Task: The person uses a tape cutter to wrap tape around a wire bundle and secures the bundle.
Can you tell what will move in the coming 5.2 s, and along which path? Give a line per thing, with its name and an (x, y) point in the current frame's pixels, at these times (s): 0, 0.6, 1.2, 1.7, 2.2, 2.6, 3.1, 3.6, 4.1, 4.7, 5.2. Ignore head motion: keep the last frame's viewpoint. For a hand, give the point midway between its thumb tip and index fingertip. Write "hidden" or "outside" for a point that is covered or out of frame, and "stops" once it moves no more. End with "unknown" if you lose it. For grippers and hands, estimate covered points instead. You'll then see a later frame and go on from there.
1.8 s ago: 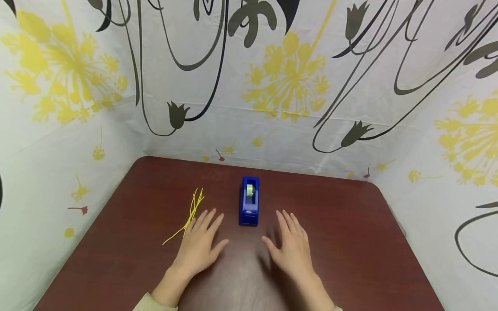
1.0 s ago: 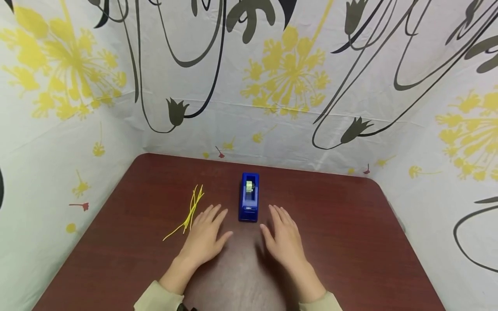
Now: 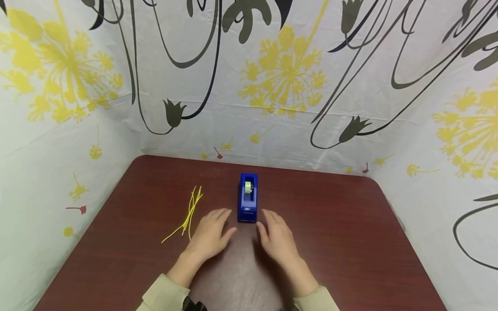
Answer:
left hand: (238, 219) (242, 216) (247, 213) (248, 211) stops
right hand: (265, 216) (261, 214) (258, 212) (257, 210) (255, 208) (252, 205) (251, 204) (255, 196) (252, 200) (251, 206) (251, 210)

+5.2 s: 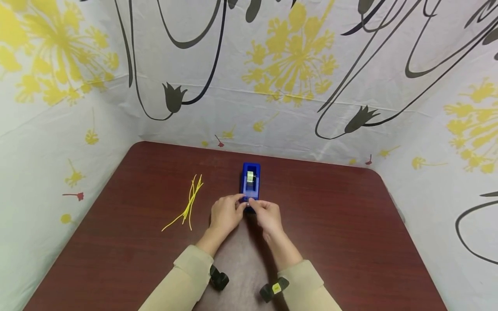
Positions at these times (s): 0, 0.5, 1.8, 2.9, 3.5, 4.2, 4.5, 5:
clear tape strip: (250, 192) (250, 194) (250, 198) (249, 201) (249, 203) (250, 205) stops
right hand: (253, 202) (254, 207) (253, 213) (252, 219) (253, 222) (252, 225) (252, 227) (252, 230)

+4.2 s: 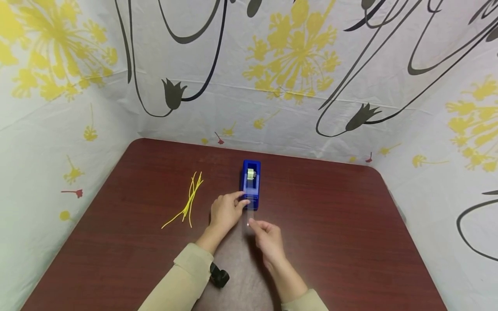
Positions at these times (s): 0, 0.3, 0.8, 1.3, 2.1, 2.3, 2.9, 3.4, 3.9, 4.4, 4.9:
left hand: (252, 196) (252, 196) (252, 196) (251, 196) (252, 196) (252, 196) (252, 195) (250, 195) (251, 195) (245, 194) (228, 197)
right hand: (252, 223) (253, 225) (252, 228) (251, 230) (252, 233) stops

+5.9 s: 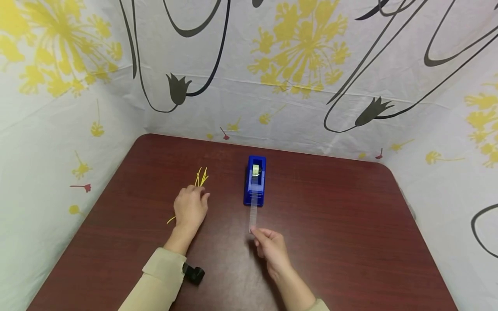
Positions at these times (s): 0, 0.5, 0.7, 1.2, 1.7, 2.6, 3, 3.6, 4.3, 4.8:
yellow wire bundle: (198, 184) (194, 195) (193, 197) (198, 197) (198, 197) (198, 193) (199, 195) (205, 199) (211, 206) (223, 212)
left hand: (211, 192) (202, 195) (201, 199) (199, 200) (197, 202) (201, 198) (201, 200) (206, 203) (211, 214) (224, 218)

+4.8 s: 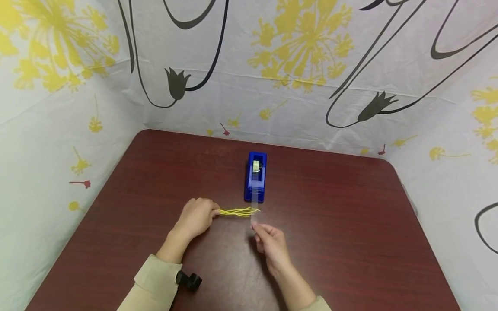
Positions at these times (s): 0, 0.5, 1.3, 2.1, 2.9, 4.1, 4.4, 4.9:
yellow wire bundle: (221, 212) (237, 217) (249, 220) stops
left hand: (224, 215) (240, 218) (249, 221) stops

